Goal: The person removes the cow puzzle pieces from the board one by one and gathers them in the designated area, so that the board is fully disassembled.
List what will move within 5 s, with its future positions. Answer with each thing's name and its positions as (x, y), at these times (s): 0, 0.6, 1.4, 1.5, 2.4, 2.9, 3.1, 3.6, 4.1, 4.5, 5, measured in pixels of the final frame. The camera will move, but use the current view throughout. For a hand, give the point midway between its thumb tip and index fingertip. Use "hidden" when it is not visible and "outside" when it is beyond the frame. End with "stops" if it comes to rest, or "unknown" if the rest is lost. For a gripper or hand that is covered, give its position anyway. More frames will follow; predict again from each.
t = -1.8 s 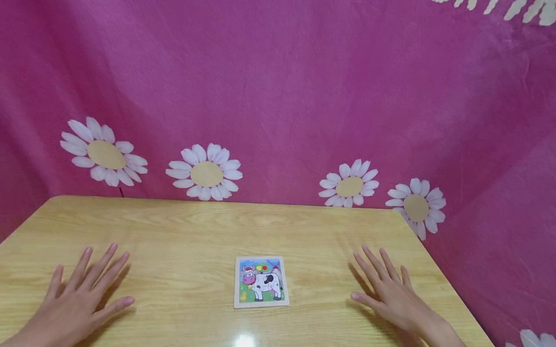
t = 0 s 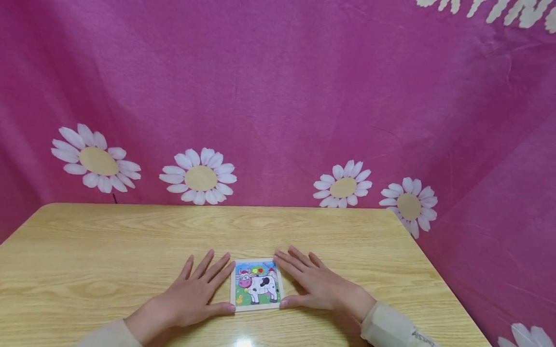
wooden puzzle board: (257, 284) (255, 287) (252, 304) (252, 307) stops
blue corner puzzle piece with cow's red hat: (242, 270) (241, 272) (238, 287) (238, 290) (239, 289) (237, 293) (237, 293) (237, 293) (237, 291) (238, 286) (274, 269)
blue puzzle piece with yellow and red trees: (256, 270) (255, 273) (253, 287) (253, 290) stops
blue corner puzzle piece with windmill: (270, 270) (269, 273) (267, 287) (267, 290) stops
puzzle piece with pink cow snout: (243, 283) (241, 285) (238, 302) (238, 305) (240, 310) hidden hidden hidden hidden hidden (235, 308)
white puzzle piece with cow's body: (256, 283) (255, 286) (252, 303) (252, 306) (252, 310) hidden hidden hidden hidden hidden hidden
puzzle piece with cow's black-spotted rump: (270, 283) (268, 286) (266, 303) (266, 306) stops
green corner puzzle piece with yellow chick: (242, 299) (240, 301) (235, 320) (235, 324) (234, 329) hidden hidden hidden hidden hidden hidden
left hand: (242, 278) (240, 281) (237, 298) (236, 301) (247, 316) (268, 329) stops

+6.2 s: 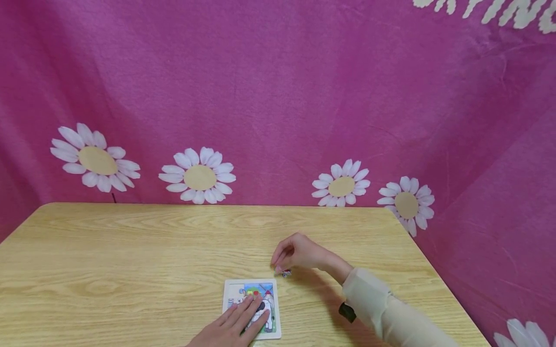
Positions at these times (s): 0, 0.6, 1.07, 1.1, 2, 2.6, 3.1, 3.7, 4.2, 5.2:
blue puzzle piece with yellow and red trees: (251, 290) (251, 290) (251, 291) (251, 291) (251, 291) (251, 291) (266, 284) (309, 264) (313, 268) hidden
right hand: (278, 263) (257, 277) (254, 281) (254, 281) (253, 277) (256, 284) (270, 274) (311, 257) (313, 259) (274, 279)

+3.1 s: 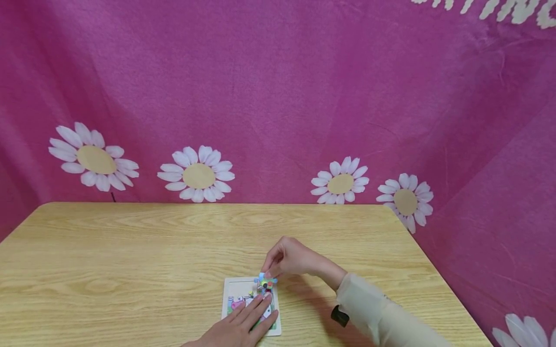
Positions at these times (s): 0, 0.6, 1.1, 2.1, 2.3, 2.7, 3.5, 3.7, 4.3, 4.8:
blue puzzle piece with yellow and red trees: (265, 281) (308, 262) (313, 265) hidden hidden hidden (316, 265) stops
blue corner puzzle piece with windmill: (268, 290) (268, 290) (268, 290) (268, 290) (267, 289) (267, 289) (262, 288) (262, 288) (297, 272) (335, 265)
left hand: (280, 326) (280, 326) (280, 326) (280, 334) (280, 339) stops
right hand: (269, 271) (310, 255) (312, 257) (274, 276) (273, 276) (272, 276) (268, 280) (268, 282) (302, 266) (336, 258)

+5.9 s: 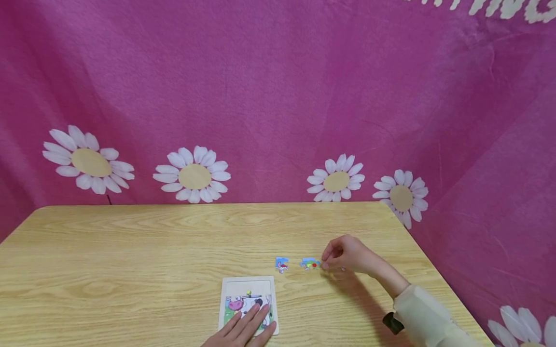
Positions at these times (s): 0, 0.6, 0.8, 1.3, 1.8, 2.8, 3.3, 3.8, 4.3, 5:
puzzle piece with pink cow snout: (235, 305) (235, 305) (235, 305) (235, 305) (234, 304) (282, 282) (290, 288) stops
right hand: (325, 260) (267, 280) (253, 282) (244, 288) (243, 291) (286, 271) (292, 278) (277, 278) (256, 283) (255, 287)

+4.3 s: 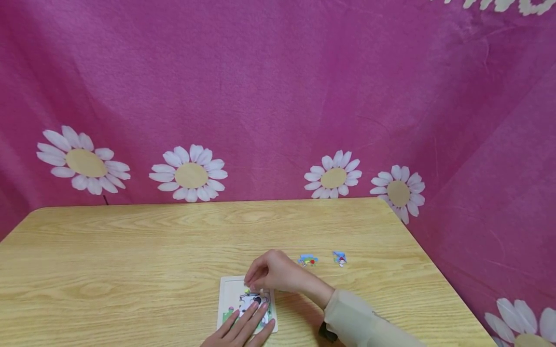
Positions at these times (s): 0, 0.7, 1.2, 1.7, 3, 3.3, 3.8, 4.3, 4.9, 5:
white puzzle piece with cow's body: (246, 302) (247, 301) (252, 293) (296, 284) (314, 285) stops
puzzle piece with cow's black-spotted rump: (262, 300) (262, 300) (262, 300) (262, 300) (262, 300) (262, 300) (263, 302) (261, 303) (287, 292) (294, 290)
left hand: (278, 338) (278, 340) (279, 338) (278, 337) outside stops
right hand: (254, 281) (253, 284) (257, 277) (297, 267) (295, 276) (274, 286) (266, 287) (267, 292) (290, 285) (297, 282)

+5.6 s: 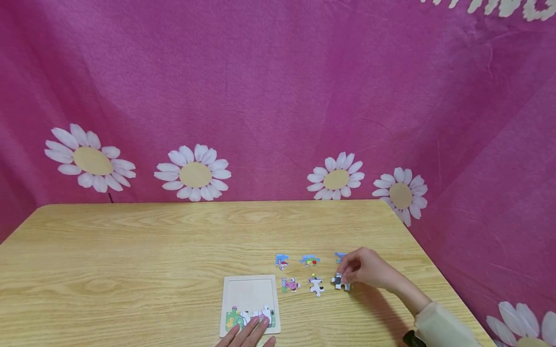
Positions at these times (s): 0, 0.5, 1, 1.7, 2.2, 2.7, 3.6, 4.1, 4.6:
green corner puzzle piece with yellow chick: (234, 319) (234, 319) (234, 319) (234, 319) (234, 319) (234, 318) (262, 299) (292, 309) (294, 313)
right hand: (340, 275) (344, 273) (341, 273) (280, 292) (241, 298) (239, 298) (265, 286) (294, 296) (294, 296)

